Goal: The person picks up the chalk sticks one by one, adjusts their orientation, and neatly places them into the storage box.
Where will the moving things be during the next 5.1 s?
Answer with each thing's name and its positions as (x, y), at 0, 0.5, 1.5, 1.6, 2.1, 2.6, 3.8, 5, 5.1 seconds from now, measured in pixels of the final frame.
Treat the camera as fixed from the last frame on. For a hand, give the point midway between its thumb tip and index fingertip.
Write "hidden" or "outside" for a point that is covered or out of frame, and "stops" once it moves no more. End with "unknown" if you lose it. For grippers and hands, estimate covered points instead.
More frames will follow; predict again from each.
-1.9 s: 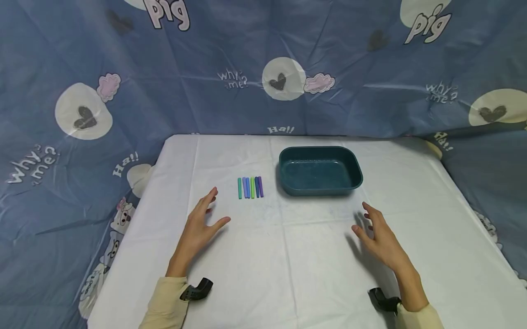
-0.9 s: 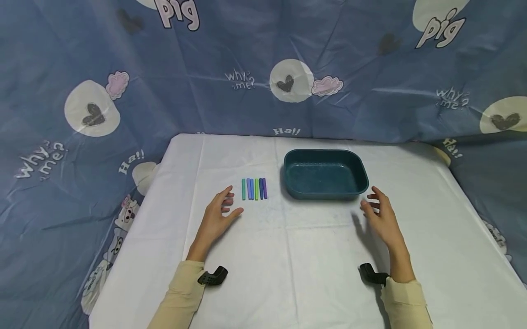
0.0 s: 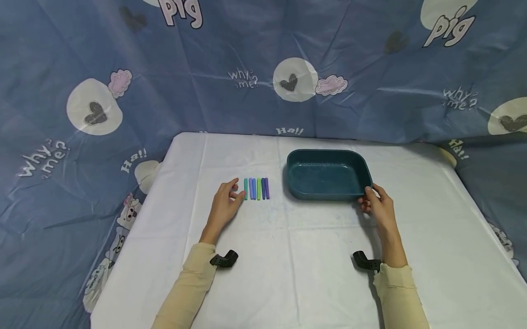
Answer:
teal chalk stick: (245, 189) (245, 189) (245, 192) (245, 192) (247, 189) (251, 178) (284, 169) (321, 170) (323, 171)
left hand: (236, 185) (240, 181) (240, 185) (240, 184) (241, 180) (245, 172) (277, 160) (316, 162) (318, 163)

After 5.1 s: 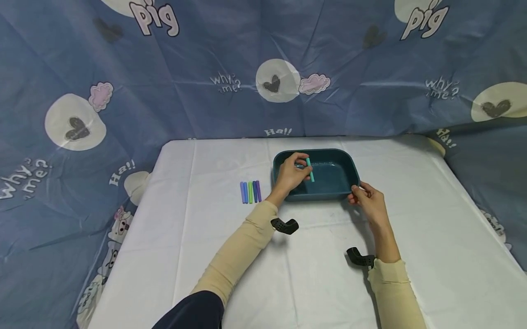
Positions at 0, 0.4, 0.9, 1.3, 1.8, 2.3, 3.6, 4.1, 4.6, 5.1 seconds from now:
teal chalk stick: (310, 170) (316, 171) (318, 172) (320, 175) (322, 176) (322, 178) (319, 182) stops
left hand: (305, 162) (311, 163) (314, 165) (316, 167) (317, 169) (319, 171) (307, 168) (295, 160) (277, 167) (267, 173)

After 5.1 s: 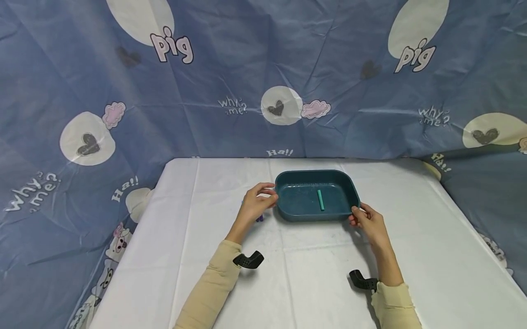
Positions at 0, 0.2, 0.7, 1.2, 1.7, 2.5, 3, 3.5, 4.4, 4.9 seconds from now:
lavender chalk stick: (244, 210) (244, 210) (244, 210) (244, 210) (242, 210) (243, 209) (240, 200) (245, 193) (274, 190) (282, 190)
left hand: (270, 190) (264, 194) (248, 200) (242, 204) (237, 204) (237, 203) (235, 194) (240, 189) (269, 184) (276, 184)

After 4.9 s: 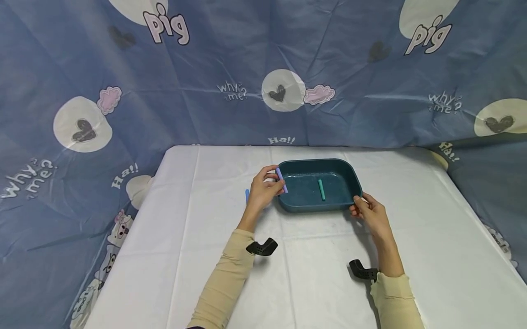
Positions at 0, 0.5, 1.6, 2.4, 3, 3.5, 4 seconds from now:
lavender chalk stick: (282, 180) (292, 180) (308, 178) (315, 180) (315, 182) (317, 185) (317, 186)
left hand: (276, 174) (287, 173) (303, 172) (310, 173) (310, 176) (312, 179) (312, 181)

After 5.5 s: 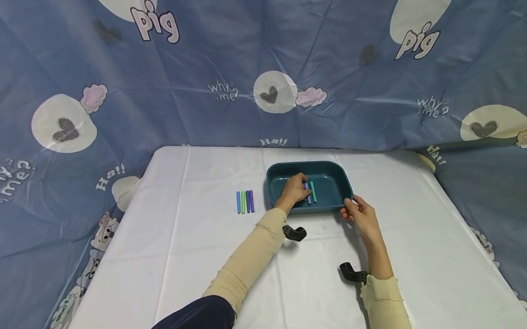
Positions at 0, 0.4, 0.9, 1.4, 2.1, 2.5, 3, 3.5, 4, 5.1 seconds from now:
light blue chalk stick: (239, 202) (239, 202) (239, 202) (239, 202) (239, 202) (239, 202) (239, 202) (239, 202) (238, 202) (236, 191)
left hand: (303, 184) (305, 180) (301, 178) (298, 179) (282, 185) (264, 186) (244, 183) (234, 190) (233, 195) (230, 186)

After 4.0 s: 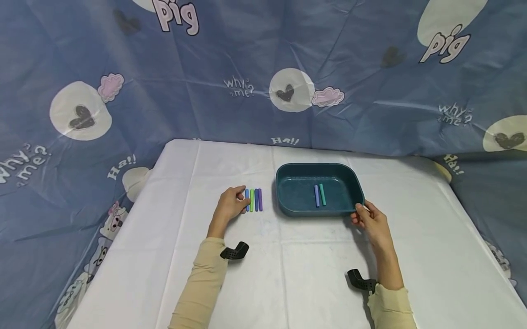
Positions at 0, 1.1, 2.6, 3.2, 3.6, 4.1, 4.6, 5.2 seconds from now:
light blue chalk stick: (247, 200) (246, 189) (267, 180) (286, 175) (293, 177) (301, 177) (307, 181) (308, 185)
left hand: (242, 192) (240, 183) (262, 173) (281, 167) (288, 169) (297, 171) (303, 173) (304, 178)

